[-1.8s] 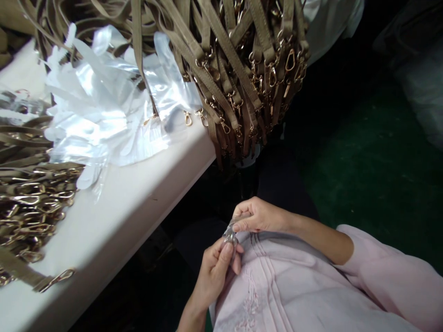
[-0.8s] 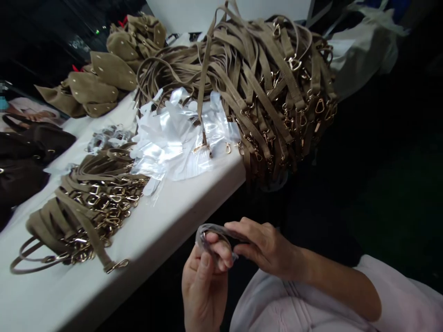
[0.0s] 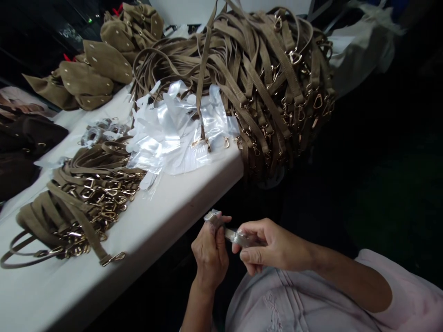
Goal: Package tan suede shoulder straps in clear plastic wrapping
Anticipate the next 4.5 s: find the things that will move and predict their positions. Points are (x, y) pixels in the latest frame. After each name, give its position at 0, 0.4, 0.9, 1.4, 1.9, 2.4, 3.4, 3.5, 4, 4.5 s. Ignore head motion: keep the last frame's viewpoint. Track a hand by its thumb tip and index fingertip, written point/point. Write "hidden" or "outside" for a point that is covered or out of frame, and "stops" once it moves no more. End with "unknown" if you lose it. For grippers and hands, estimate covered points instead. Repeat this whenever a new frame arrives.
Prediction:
tan suede strap in clear plastic sleeve: (221, 227) (245, 232) (250, 248) (241, 251) (190, 218) (212, 219) (233, 245) (219, 232) (203, 211) (241, 230)
left hand: (220, 231)/(221, 215) (243, 247)/(254, 253) (247, 256)/(257, 254) (234, 260)/(252, 262) (182, 239)/(194, 222) (213, 222)/(218, 208) (221, 253)/(244, 251) (208, 246)/(228, 234) (207, 216)/(215, 212) (240, 242)/(249, 249)
right hand: (236, 255)/(235, 253) (239, 234)/(243, 228) (241, 235)/(249, 237) (242, 230)/(247, 239) (229, 241)/(218, 222) (237, 264)/(235, 260) (237, 224)/(232, 231) (238, 226)/(225, 224) (236, 252)/(233, 250) (242, 225)/(242, 220)

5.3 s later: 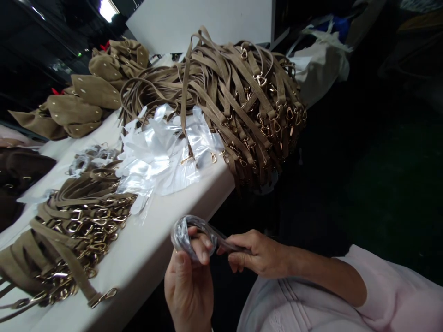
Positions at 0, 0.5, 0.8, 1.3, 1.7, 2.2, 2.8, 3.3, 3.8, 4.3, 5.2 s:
tan suede strap in clear plastic sleeve: (191, 234) (221, 232) (225, 239) (249, 275) (243, 274) (233, 258) (203, 230) (214, 233) (239, 255) (246, 274) (255, 311)
left hand: (179, 254)/(194, 234) (224, 239)/(227, 233) (233, 253)/(231, 243) (251, 291)/(256, 296) (228, 275)/(253, 286) (217, 261)/(236, 254) (200, 239)/(204, 223) (224, 240)/(225, 228) (242, 273)/(244, 254) (254, 300)/(257, 293) (258, 324)/(252, 289)
right hand: (227, 262)/(219, 259) (245, 273)/(241, 261) (251, 255)/(238, 235) (242, 244)/(247, 243) (237, 227)/(260, 252) (241, 220)/(235, 228) (232, 243)/(224, 239) (230, 256)/(234, 267) (242, 242)/(244, 264) (268, 243)/(256, 249) (265, 317)/(253, 314)

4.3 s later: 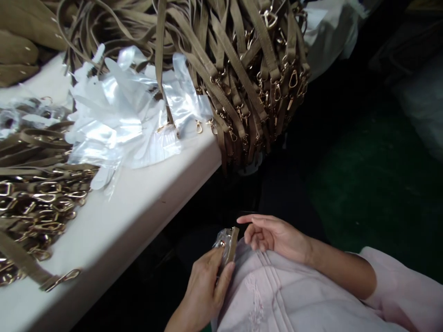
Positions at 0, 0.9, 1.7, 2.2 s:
tan suede strap in clear plastic sleeve: (227, 246) (233, 276) (229, 274) (225, 271)
left hand: (233, 268)/(236, 262) (235, 286)/(231, 258) (230, 292)/(230, 280) (235, 291)/(231, 268)
right hand: (251, 219)/(238, 224) (241, 281)/(231, 279) (238, 290)/(229, 283) (234, 292)/(237, 283)

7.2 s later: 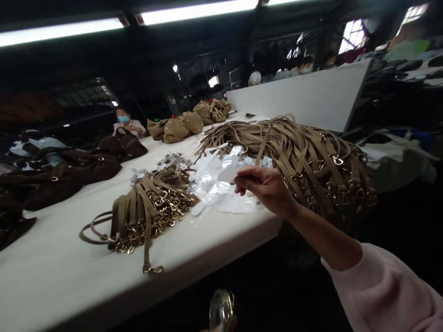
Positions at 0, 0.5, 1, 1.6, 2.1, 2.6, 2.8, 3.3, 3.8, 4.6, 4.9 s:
tan suede strap in clear plastic sleeve: hidden (238, 301) (253, 303) (261, 311) (268, 318) (268, 320) (265, 319) (271, 319) (241, 313) (240, 318) (236, 315)
white translucent plastic tie strip: (232, 179) (272, 326) hidden hidden hidden (259, 321) (258, 322) (264, 327) (235, 322) (239, 329) (238, 326)
right hand: (236, 182)/(234, 179) (259, 306)/(259, 314) (261, 319)/(259, 320) (266, 328)/outside unknown

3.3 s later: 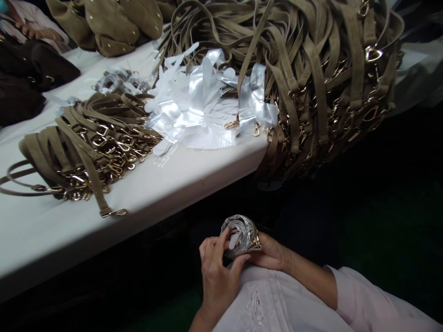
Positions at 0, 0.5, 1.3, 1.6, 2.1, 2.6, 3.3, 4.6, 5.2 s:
tan suede strap in clear plastic sleeve: (240, 235) (214, 235) (215, 236) (211, 234) (210, 231) (208, 229) (200, 225) stops
white translucent plastic tie strip: (233, 242) (209, 241) (213, 242) (212, 241) (226, 241) (218, 242) (203, 233) (201, 228) (202, 229)
left hand: (242, 251)/(229, 233) (218, 250)/(212, 241) (222, 252)/(219, 241) (220, 246)/(216, 236) (218, 242)/(215, 231) (215, 240)/(211, 231) (203, 237)/(207, 228) (201, 232)/(205, 229) (202, 235)/(204, 233)
right hand: (241, 237)/(229, 234) (229, 259)/(216, 245) (227, 240)/(225, 247) (223, 240)/(224, 249) (228, 248)/(229, 243) (222, 240)/(215, 242) (205, 231)/(202, 233) (203, 227)/(202, 229) (203, 229)/(204, 230)

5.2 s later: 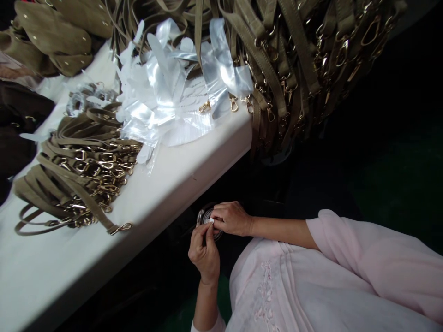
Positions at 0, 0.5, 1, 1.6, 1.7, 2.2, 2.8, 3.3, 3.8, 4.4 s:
tan suede strap in clear plastic sleeve: (209, 220) (208, 222) (209, 218) (207, 215) (207, 215) (206, 212) (204, 210) (204, 209) (203, 209) (208, 209)
left hand: (211, 228)/(212, 225) (210, 223)/(210, 224) (208, 222)/(209, 225) (202, 220)/(202, 222) (203, 221)/(203, 222) (197, 221)/(199, 223) (199, 225)/(200, 227) (199, 218)/(200, 221) (199, 220)/(198, 223) (208, 223)/(195, 216)
right hand: (211, 221)/(214, 222) (211, 221)/(211, 223) (210, 221)/(216, 224) (209, 220)/(215, 226) (208, 220)/(214, 225) (210, 222)/(214, 224) (208, 223)/(212, 219) (203, 225)/(204, 223) (205, 225)/(202, 219) (219, 195)/(211, 188)

